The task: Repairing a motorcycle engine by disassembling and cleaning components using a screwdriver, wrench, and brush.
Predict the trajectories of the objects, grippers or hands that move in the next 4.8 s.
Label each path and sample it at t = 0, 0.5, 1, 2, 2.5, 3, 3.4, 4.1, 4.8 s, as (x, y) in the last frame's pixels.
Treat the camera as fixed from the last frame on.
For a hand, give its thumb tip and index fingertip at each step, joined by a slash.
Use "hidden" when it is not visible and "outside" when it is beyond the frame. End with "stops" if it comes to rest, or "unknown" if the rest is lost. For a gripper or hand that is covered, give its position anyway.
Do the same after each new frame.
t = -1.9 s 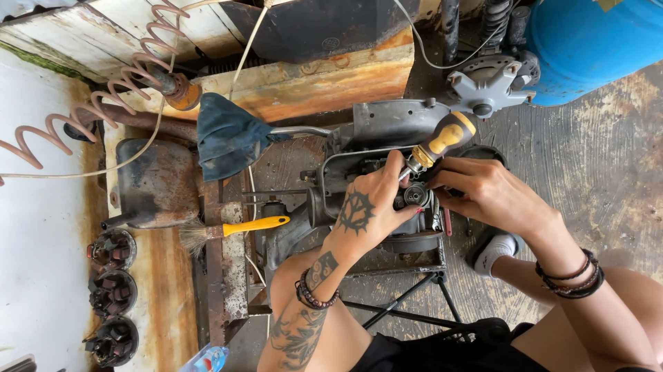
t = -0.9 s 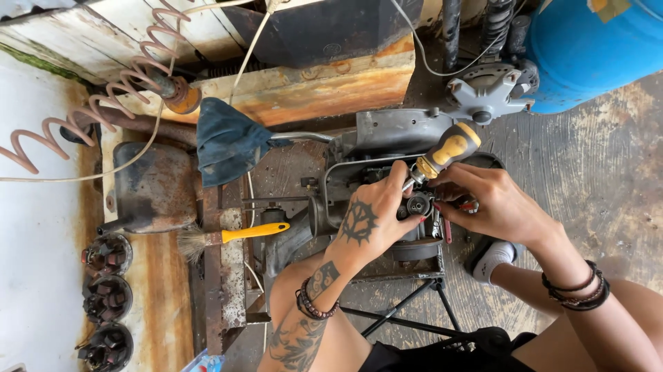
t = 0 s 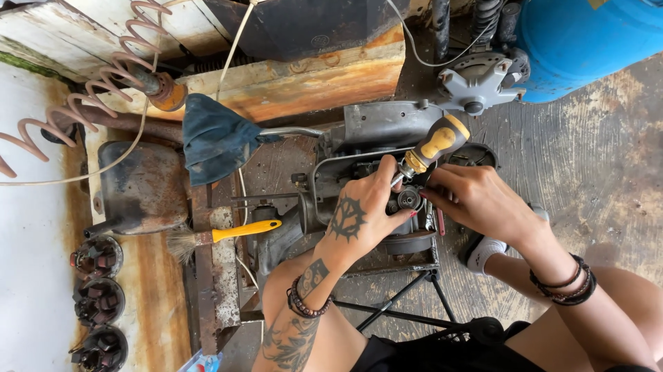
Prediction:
yellow and grey screwdriver: (423, 156) (422, 157) (422, 157) (424, 156) (426, 156) (426, 156) (413, 153) (385, 138) (376, 148)
left hand: (407, 214)/(398, 182) (407, 213)/(396, 185) (406, 212)/(397, 184) (406, 212)/(397, 181) (414, 212)/(396, 179) (415, 210)/(396, 174) (420, 217)/(397, 175) (373, 162)/(382, 170) (392, 180)/(398, 172)
right hand: (431, 198)/(434, 192) (429, 203)/(431, 197) (428, 193)/(427, 195) (430, 200)/(430, 197) (434, 196)/(434, 190) (460, 166)/(457, 164) (487, 163)/(489, 171) (500, 171)/(499, 167) (475, 175)/(471, 169)

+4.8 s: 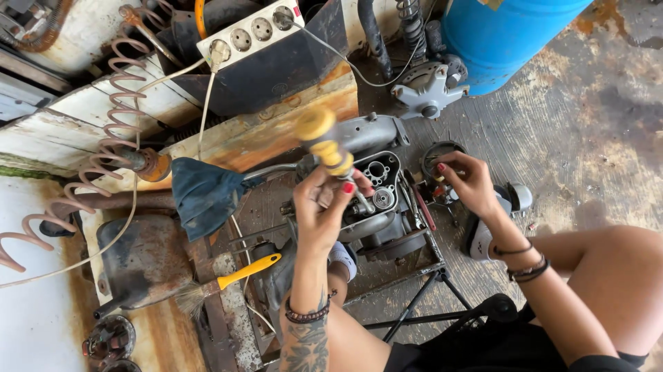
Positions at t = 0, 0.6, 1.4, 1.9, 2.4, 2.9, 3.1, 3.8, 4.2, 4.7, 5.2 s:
yellow and grey screwdriver: (336, 161) (312, 135) (320, 139) (324, 138) (330, 140) (333, 152) (338, 166) (328, 163) (335, 160) (333, 157) (334, 154)
silver wrench: hidden hidden hidden hidden hidden hidden hidden (453, 189) (431, 227) (463, 217) (432, 190)
left hand: (356, 184)/(360, 176) (345, 180)/(316, 165) (338, 167)/(324, 168) (339, 165)/(326, 168) (345, 168)/(330, 173) (348, 164)/(338, 176) (354, 169)/(340, 196) (344, 163)/(335, 192) (350, 166)/(340, 189) (348, 165)/(345, 183) (350, 163)/(345, 179)
right hand: (438, 167)/(433, 163) (372, 211)/(376, 209) (426, 224)/(430, 222) (426, 199)/(432, 202) (427, 200)/(434, 204) (426, 201)/(432, 208) (422, 206)/(431, 209) (434, 198)/(432, 184) (429, 242)/(426, 218) (487, 213)/(480, 211) (437, 192)/(425, 181)

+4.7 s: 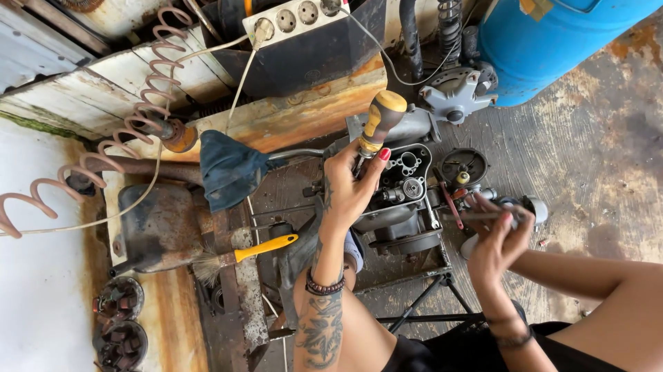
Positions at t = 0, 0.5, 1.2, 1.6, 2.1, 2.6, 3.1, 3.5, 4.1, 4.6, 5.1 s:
yellow and grey screwdriver: (373, 137) (374, 134) (378, 132) (381, 132) (377, 131) (369, 125) (362, 125) (388, 137) (395, 141) stops
silver wrench: (485, 216) (455, 187) (425, 217) (440, 199) (433, 206) (426, 213) (431, 201) (430, 186) (446, 191) (443, 208) (412, 249)
left hand: (387, 146)/(381, 164) (389, 144)/(380, 160) (393, 151)/(372, 166) (395, 149)/(374, 166) (389, 150)/(372, 167) (386, 150)/(366, 162) (386, 170)/(364, 156) (386, 185)/(376, 162) (386, 195)/(377, 172) (385, 196)/(378, 175) (393, 196)/(375, 173)
right hand: (510, 214)/(503, 211) (460, 189)/(449, 178) (420, 222)/(420, 216) (439, 204)/(431, 201) (433, 198)/(425, 208) (430, 221)/(427, 213) (431, 205)/(428, 200) (429, 191)/(421, 192) (439, 201)/(440, 188) (454, 212)/(461, 216) (412, 256)/(403, 244)

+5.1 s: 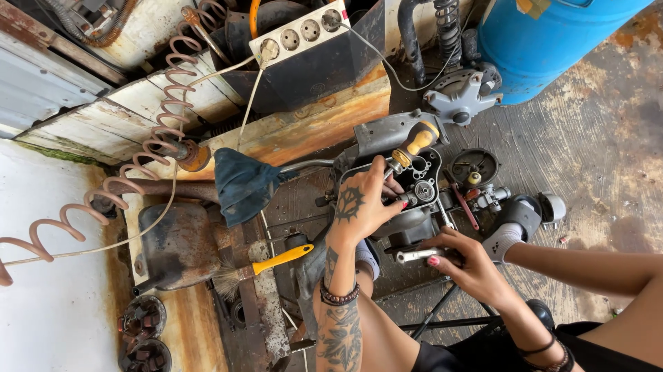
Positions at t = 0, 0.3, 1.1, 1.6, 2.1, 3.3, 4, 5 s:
silver wrench: (430, 253) (449, 220) (447, 190) (431, 168) (457, 211) (442, 197) (416, 163) (437, 214)
right hand: (430, 260)/(420, 248) (457, 233)/(453, 222) (461, 193)/(449, 183) (433, 170)/(441, 152) (467, 221)/(456, 224) (454, 201)/(445, 203) (424, 163)/(423, 148) (449, 226)/(438, 208)

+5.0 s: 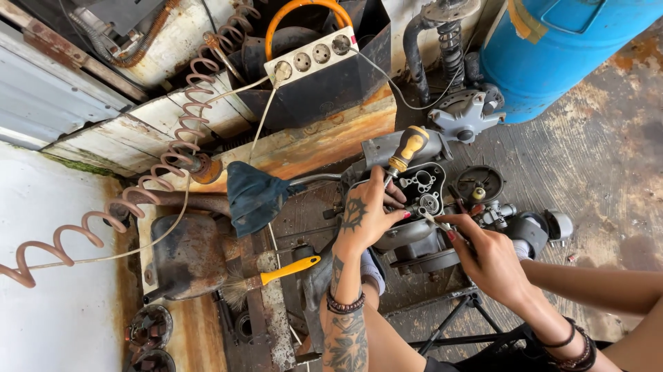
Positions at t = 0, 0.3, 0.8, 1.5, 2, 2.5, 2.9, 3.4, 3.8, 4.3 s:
yellow and grey screwdriver: (402, 158) (402, 159) (405, 160) (360, 144) (323, 144) (292, 152) (291, 152) (295, 151) (289, 153) (281, 159)
silver wrench: (440, 226) (438, 227) (442, 203) (422, 182) (395, 204) (413, 218) (432, 232) (439, 191) (409, 192) (421, 232)
left hand: (403, 208)/(392, 188) (401, 207)/(392, 188) (406, 212)/(393, 190) (375, 165)/(376, 170) (331, 161)/(354, 178) (298, 162)/(317, 181) (301, 163)/(318, 186) (301, 162)/(319, 180) (295, 164)/(314, 182) (285, 169)/(305, 186)
right hand: (451, 238)/(441, 221) (452, 239)/(438, 227) (454, 199)/(442, 201) (420, 188)/(419, 166) (399, 201)/(384, 187) (343, 230)/(347, 230) (457, 263)/(448, 269) (455, 134)/(460, 145) (359, 161)/(361, 153) (405, 277)/(402, 277)

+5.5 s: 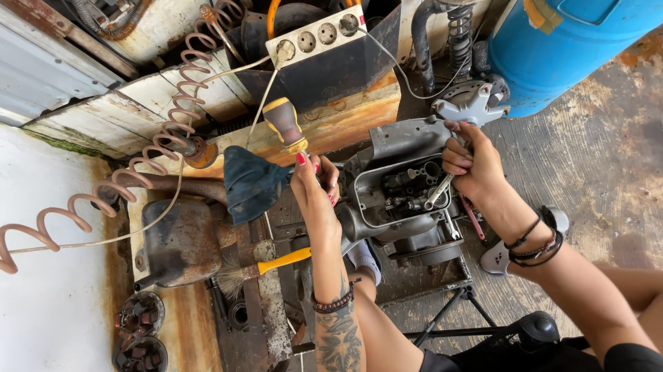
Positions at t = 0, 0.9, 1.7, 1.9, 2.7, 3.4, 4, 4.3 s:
yellow and grey screwdriver: (294, 142) (284, 146) (284, 148) (283, 148) (311, 141) (315, 141) stops
silver wrench: (445, 183) (419, 220) (458, 205) (459, 185) (461, 209) (511, 196) (513, 194) (503, 194)
left hand: (299, 154)/(318, 172) (286, 158)/(310, 177) (286, 158)/(309, 178) (286, 159)/(310, 178) (313, 155)/(332, 180) (316, 154)/(335, 178) stops
right hand: (462, 126)/(448, 124) (361, 257)/(360, 252) (531, 172)/(506, 168) (518, 137)/(490, 138) (435, 211)/(435, 210) (436, 213)/(436, 207) (431, 226)/(438, 205) (436, 220)/(429, 217)

